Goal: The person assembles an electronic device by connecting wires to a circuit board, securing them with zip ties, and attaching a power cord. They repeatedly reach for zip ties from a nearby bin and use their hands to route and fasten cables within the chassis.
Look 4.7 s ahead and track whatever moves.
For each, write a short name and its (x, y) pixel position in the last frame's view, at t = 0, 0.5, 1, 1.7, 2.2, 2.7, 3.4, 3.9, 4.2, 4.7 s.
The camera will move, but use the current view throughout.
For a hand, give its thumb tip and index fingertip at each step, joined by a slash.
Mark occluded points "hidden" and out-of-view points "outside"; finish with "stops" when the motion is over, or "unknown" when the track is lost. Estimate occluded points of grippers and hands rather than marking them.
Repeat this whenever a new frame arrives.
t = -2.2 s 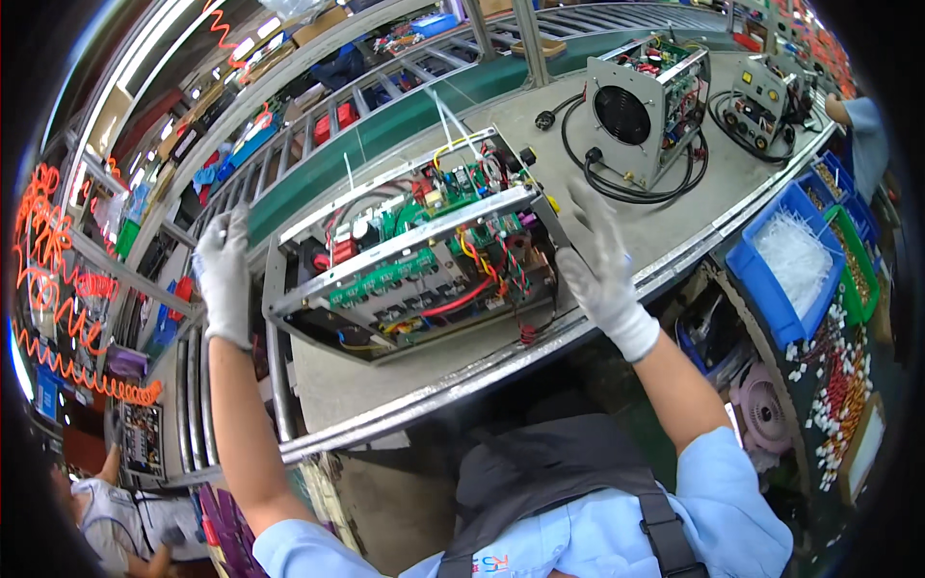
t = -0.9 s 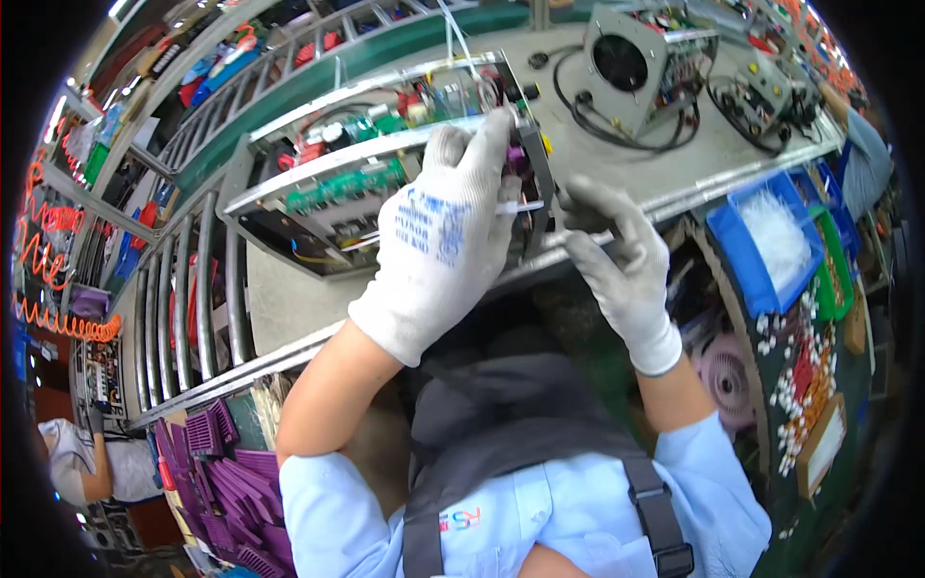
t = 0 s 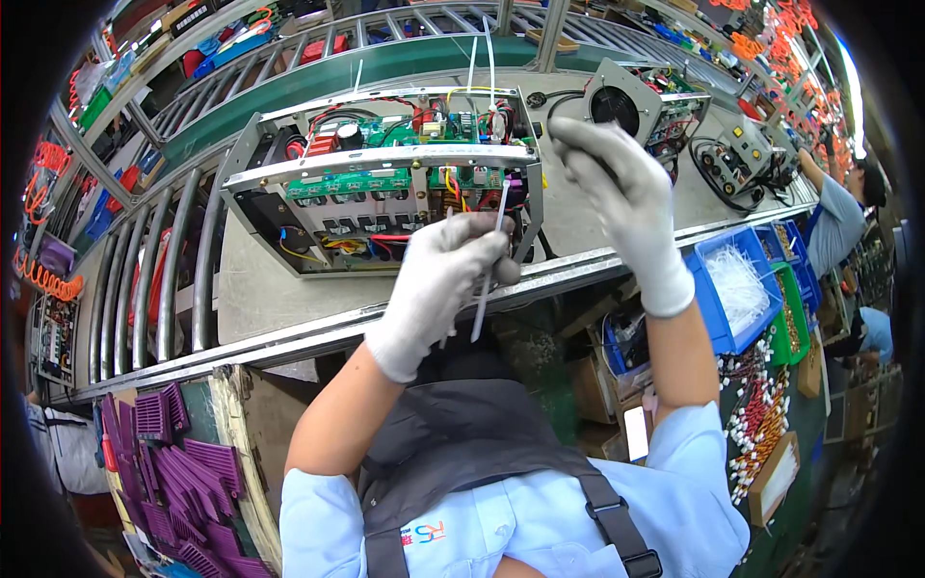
long white zip tie: (488, 264) (496, 176) (506, 170) (502, 174) (511, 213) stops
long white zip tie: hidden hidden hidden hidden hidden hidden (365, 272) (409, 322) (441, 347) hidden
short white zip tie: hidden hidden hidden hidden hidden hidden hidden hidden (327, 354) (381, 242)
left hand: (502, 236)/(511, 233) (502, 196)/(492, 187) (500, 192)/(500, 189) (495, 177)/(461, 132) (427, 202)/(425, 202) (416, 188)/(436, 205) (316, 165)/(367, 166) (365, 270)/(392, 253) (445, 353)/(441, 313) (376, 251)/(376, 225)
right hand: (564, 167)/(552, 141) (502, 128)/(501, 119) (524, 169)/(517, 158) (520, 205)/(516, 190) (499, 226)/(497, 215) (449, 182)/(462, 146) (486, 227)/(482, 176) (443, 335)/(436, 339) (467, 353)/(467, 350) (476, 229)/(464, 218)

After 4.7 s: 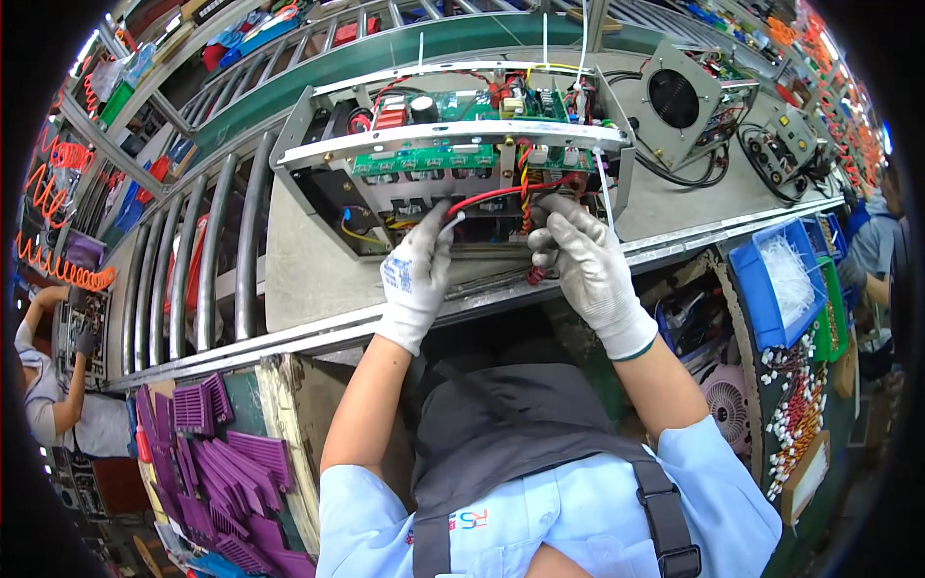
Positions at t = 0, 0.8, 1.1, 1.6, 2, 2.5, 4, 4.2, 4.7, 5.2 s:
long white zip tie: hidden hidden hidden hidden (503, 357) (536, 308) (572, 212) (569, 215) (552, 220) (536, 210)
short white zip tie: (451, 224) (483, 249) (476, 258) (462, 278) (448, 299) hidden hidden hidden hidden (437, 261)
left hand: (446, 233)/(446, 205) (463, 261)/(472, 226) (469, 249)/(475, 229) (482, 241)/(473, 230) (442, 250)/(482, 251) (520, 318)/(511, 288) (523, 240)/(519, 238) (523, 241)/(519, 240) (534, 211)/(510, 192) (531, 205)/(513, 199)
right hand: (558, 213)/(540, 201) (512, 211)/(527, 186) (514, 210)/(530, 189) (509, 209)/(529, 187) (529, 334)/(516, 318) (556, 280)/(545, 270) (576, 221)/(561, 203) (570, 224)/(560, 206) (552, 258)/(556, 242) (574, 225)/(558, 219)

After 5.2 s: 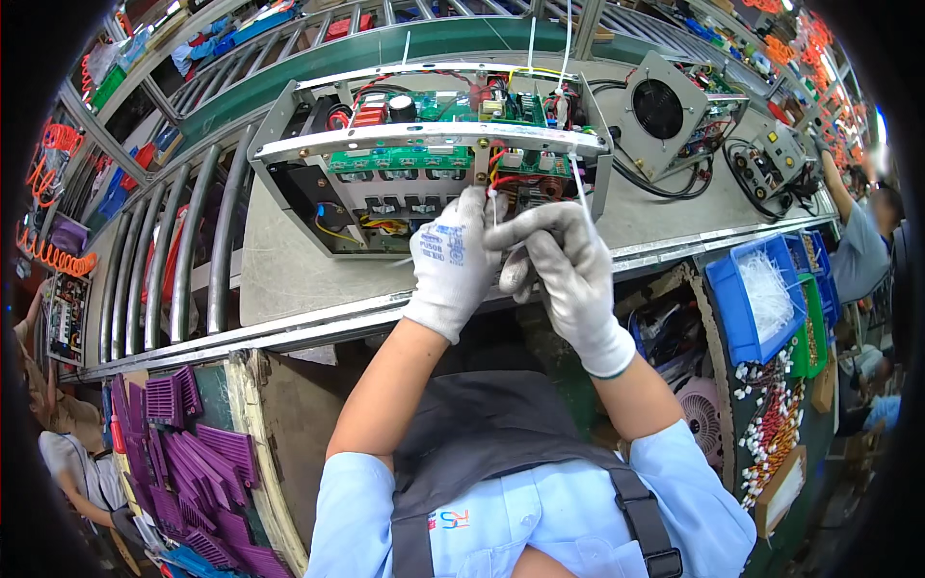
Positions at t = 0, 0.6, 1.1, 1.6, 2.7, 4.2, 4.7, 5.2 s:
long white zip tie: (494, 214) (523, 228) (530, 243) stops
short white zip tie: (403, 262) hidden hidden (487, 300) hidden hidden hidden hidden
left hand: (501, 209)/(483, 202) (431, 248)/(427, 229) (461, 251)/(462, 227) (441, 287)/(454, 259) (520, 343)/(521, 330) (483, 245)/(483, 240) (485, 234)/(494, 253) (479, 229)/(489, 249)
right hand: (539, 232)/(524, 225) (539, 263)/(535, 242) (486, 251)/(491, 236) (490, 335)/(485, 305) (798, 468)/(797, 472) (531, 236)/(530, 230) (528, 239)/(515, 222) (523, 239)/(516, 222)

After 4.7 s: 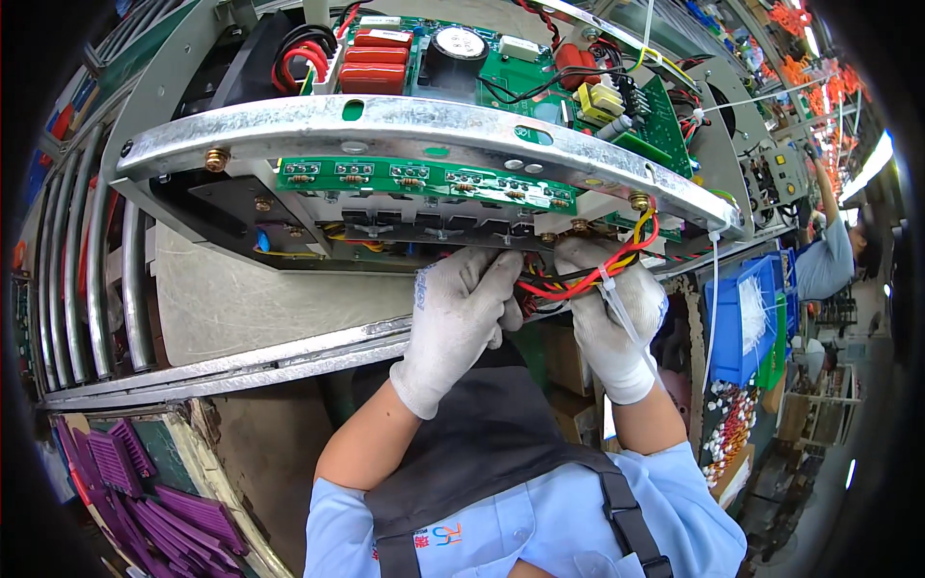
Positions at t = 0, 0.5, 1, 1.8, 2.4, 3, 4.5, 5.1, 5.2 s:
short white zip tie: hidden hidden hidden hidden hidden (593, 438) hidden (676, 438) (677, 438)
left hand: (513, 256)/(518, 278) (511, 254)/(516, 277) (506, 256)/(513, 275) (482, 253)/(487, 251) (525, 357)/(537, 319) (605, 438)/(609, 412) (642, 412)/(663, 392) (669, 423)/(688, 414) (669, 424)/(689, 415)
right hand: (573, 274)/(565, 254) (569, 274)/(564, 252) (559, 275)/(556, 254) (548, 282)/(550, 266) (549, 387)/(546, 373) (575, 438)/(568, 429) (760, 444)/(759, 439) (789, 323)/(785, 330) (784, 326)/(780, 331)

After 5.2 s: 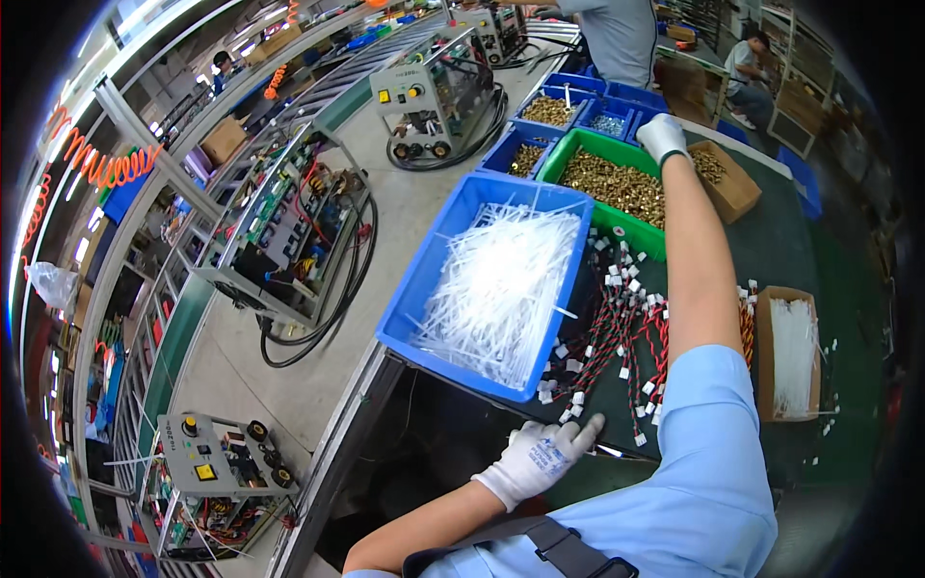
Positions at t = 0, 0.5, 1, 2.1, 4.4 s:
tape-wrapped stick tool: hidden hidden (297, 525) (234, 508) hidden
left hand: (577, 449)/(596, 414) (575, 435)/(594, 404) (346, 576)/(343, 565) outside (339, 546)/(355, 539)
right hand: (635, 126)/(644, 132) (646, 137)/(632, 128) (283, 532)/(281, 519) (245, 511)/(252, 510) (358, 542)/(340, 517)

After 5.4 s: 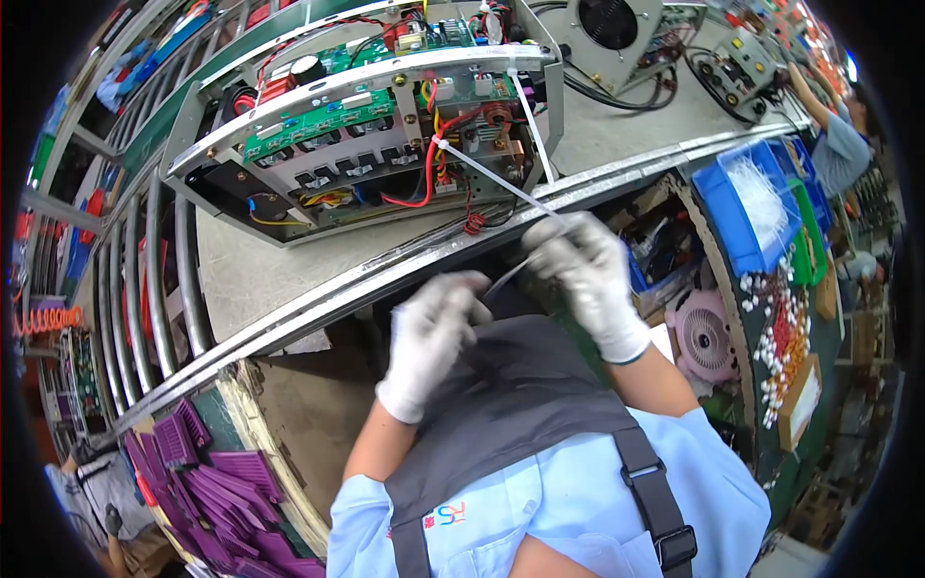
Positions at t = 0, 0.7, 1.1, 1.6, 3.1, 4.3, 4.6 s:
short white zip tie: (506, 276) (452, 221) hidden hidden (550, 151) hidden hidden
left hand: (455, 284)/(470, 282) (422, 177)/(421, 205) (426, 177)/(427, 199) (428, 177)/(433, 190) (463, 180)/(464, 177) (434, 187)/(429, 183) (434, 190)/(428, 184)
right hand: (538, 256)/(534, 243) (481, 204)/(482, 197) (465, 189)/(467, 182) (467, 195)/(457, 184) (520, 157)/(522, 136) (482, 167)/(479, 161) (476, 172)/(484, 161)

